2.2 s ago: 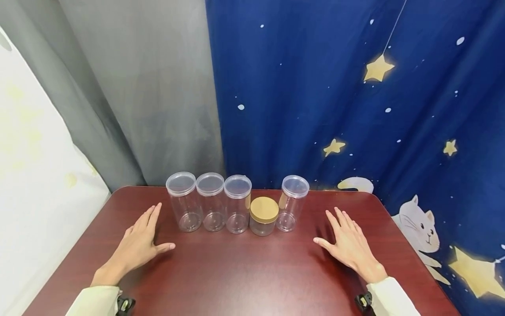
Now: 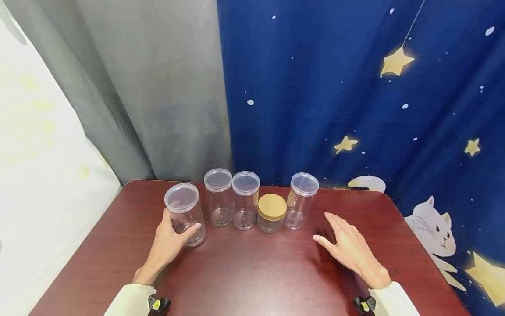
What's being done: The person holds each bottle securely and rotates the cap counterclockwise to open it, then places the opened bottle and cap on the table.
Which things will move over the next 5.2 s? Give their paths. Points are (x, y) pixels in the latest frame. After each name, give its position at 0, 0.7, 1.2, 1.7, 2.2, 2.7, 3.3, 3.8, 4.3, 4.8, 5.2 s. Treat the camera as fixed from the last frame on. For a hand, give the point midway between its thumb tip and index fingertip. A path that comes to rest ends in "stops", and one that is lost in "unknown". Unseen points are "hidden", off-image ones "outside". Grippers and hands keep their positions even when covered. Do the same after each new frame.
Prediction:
tall clear plastic jar: (187, 219) (216, 228) (229, 236) (244, 237) (251, 238) (255, 237) (258, 237) (259, 237) (261, 237) (260, 241) (260, 242)
clear plastic jar lid: (181, 197) (214, 204) (230, 213) (246, 214) (255, 216) (259, 215) (261, 215) (262, 216) (264, 218) stops
left hand: (184, 218) (213, 223) (227, 233) (241, 233) (248, 233) (253, 233) (256, 231) (258, 230) (260, 231) stops
right hand: (316, 226) (306, 223) (293, 220) (270, 218) (251, 218) (250, 218) (250, 217) (250, 217) (252, 219) stops

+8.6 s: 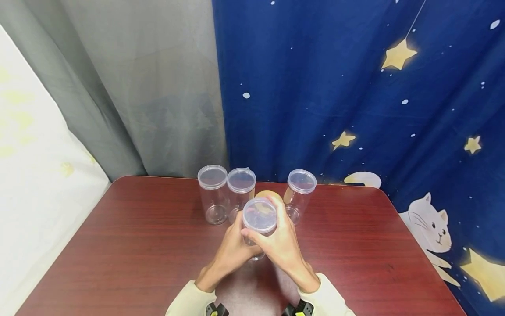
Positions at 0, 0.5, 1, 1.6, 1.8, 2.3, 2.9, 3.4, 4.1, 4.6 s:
right hand: (247, 213) (247, 216) (248, 220) (250, 222) (250, 221) (252, 224) (261, 208) (256, 207) (247, 212) (249, 213)

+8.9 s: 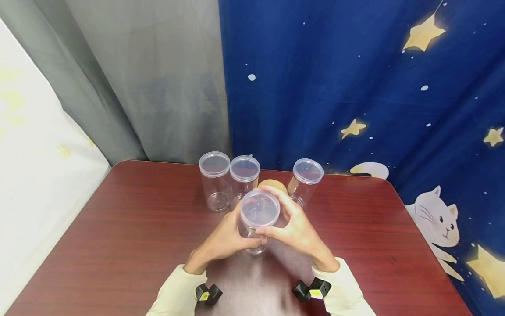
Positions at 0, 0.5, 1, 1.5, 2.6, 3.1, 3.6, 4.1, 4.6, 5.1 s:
right hand: (254, 209) (258, 213) (260, 216) (259, 214) (249, 207) (250, 210) (251, 215) (255, 218) (265, 202) (251, 209)

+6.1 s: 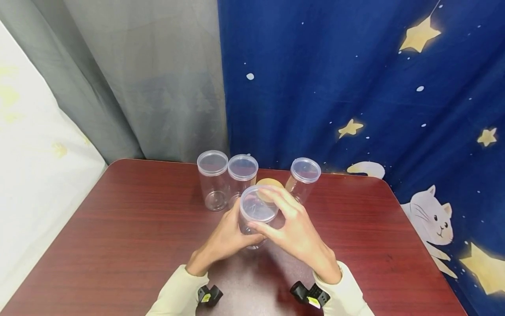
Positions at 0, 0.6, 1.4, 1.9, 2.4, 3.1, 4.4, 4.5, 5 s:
tall clear plastic jar: (255, 223) (256, 227) (257, 232) (255, 226) (254, 223) (255, 225) (238, 217) (235, 215) (209, 206)
clear plastic jar lid: (259, 204) (260, 208) (261, 213) (260, 208) (258, 204) (261, 206) (280, 202) (287, 203) (308, 201)
left hand: (256, 217) (258, 218) (260, 222) (257, 219) (253, 217) (255, 218) (241, 212) (237, 210) (209, 201)
right hand: (248, 210) (251, 213) (254, 217) (251, 208) (245, 210) (249, 212) (274, 204) (280, 204) (303, 199)

